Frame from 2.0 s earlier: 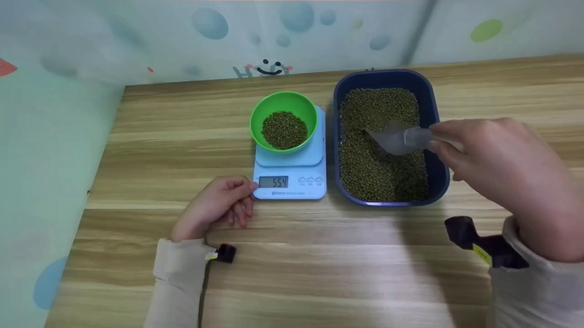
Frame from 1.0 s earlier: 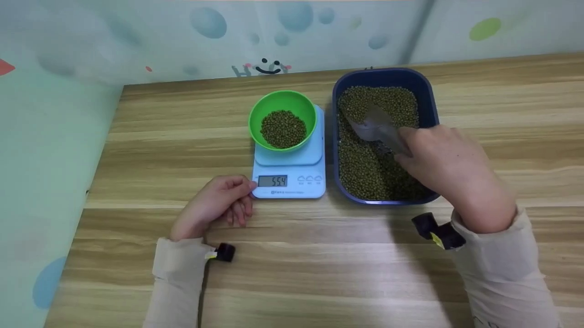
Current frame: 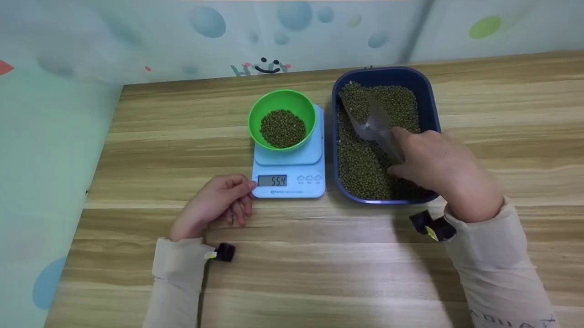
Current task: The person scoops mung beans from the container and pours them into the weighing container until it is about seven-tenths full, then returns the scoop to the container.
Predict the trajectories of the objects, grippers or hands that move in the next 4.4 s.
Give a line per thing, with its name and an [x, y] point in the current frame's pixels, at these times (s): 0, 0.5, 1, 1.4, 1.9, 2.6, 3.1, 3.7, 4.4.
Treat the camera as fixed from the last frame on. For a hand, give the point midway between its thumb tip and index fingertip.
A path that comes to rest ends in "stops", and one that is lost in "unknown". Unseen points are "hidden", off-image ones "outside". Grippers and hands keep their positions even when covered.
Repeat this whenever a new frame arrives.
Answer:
translucent plastic scoop: [376, 128] [376, 128] [381, 128] [392, 118] [400, 95] [370, 87] [352, 92] [340, 108] [337, 109]
right hand: [391, 153] [389, 148] [399, 146] [412, 140] [417, 121] [392, 108] [383, 107] [380, 118] [369, 117]

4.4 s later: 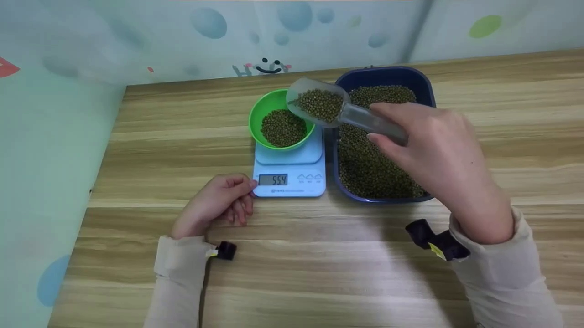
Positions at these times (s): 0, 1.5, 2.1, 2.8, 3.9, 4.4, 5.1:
translucent plastic scoop: [337, 108] [329, 110] [325, 109] [323, 106] [316, 106] stops
right hand: [368, 116] [359, 113] [352, 114] [352, 111] [343, 112] [342, 108] [340, 106]

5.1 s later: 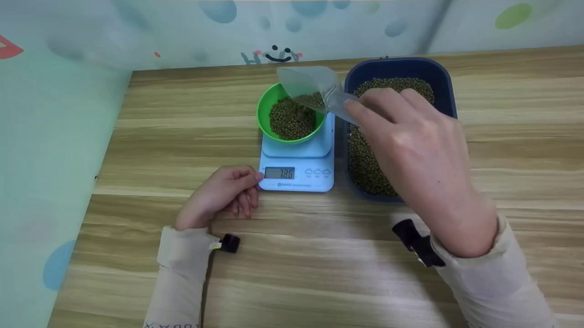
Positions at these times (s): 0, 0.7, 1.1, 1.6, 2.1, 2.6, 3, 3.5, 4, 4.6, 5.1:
translucent plastic scoop: [327, 95] [327, 93] [321, 92] [328, 89] [399, 85] [416, 127] [426, 165] [447, 181] [416, 153] [388, 137] [383, 123]
right hand: [355, 100] [353, 99] [350, 100] [362, 97] [447, 95] [462, 118] [466, 149] [499, 160] [444, 135] [409, 145] [394, 136]

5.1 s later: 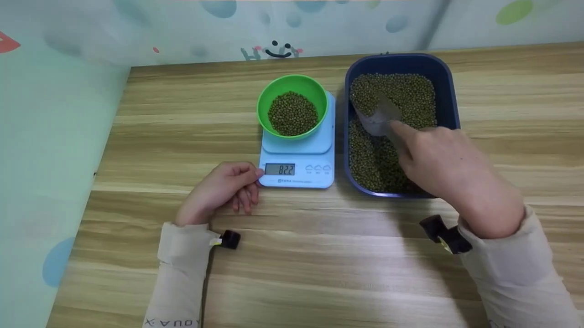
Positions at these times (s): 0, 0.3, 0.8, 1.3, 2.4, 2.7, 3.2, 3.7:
translucent plastic scoop: [383, 119] [384, 115] [387, 116] [388, 116] [394, 109] [401, 94] [403, 73] [385, 82]
right hand: [395, 132] [402, 131] [408, 144] [402, 148] [420, 137] [426, 123] [425, 103] [411, 108]

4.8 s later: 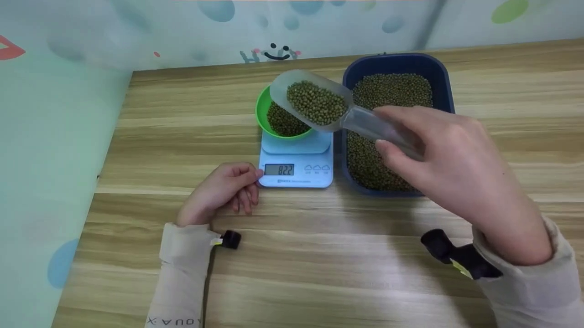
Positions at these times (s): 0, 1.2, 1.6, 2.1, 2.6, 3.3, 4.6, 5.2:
translucent plastic scoop: [338, 112] [345, 105] [341, 104] [342, 96] [339, 90] [335, 92] [327, 89] [322, 91]
right hand: [375, 121] [378, 113] [371, 108] [372, 105] [367, 98] [364, 99] [360, 93] [355, 92]

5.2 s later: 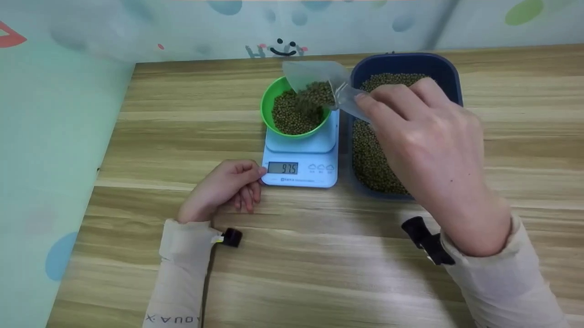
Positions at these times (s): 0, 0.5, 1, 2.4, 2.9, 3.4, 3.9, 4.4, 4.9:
translucent plastic scoop: [331, 90] [331, 86] [326, 81] [403, 89] [439, 170] [444, 167] [430, 139] [415, 119] [405, 114]
right hand: [366, 92] [366, 90] [362, 88] [447, 95] [482, 128] [475, 124] [455, 116] [449, 129] [434, 133]

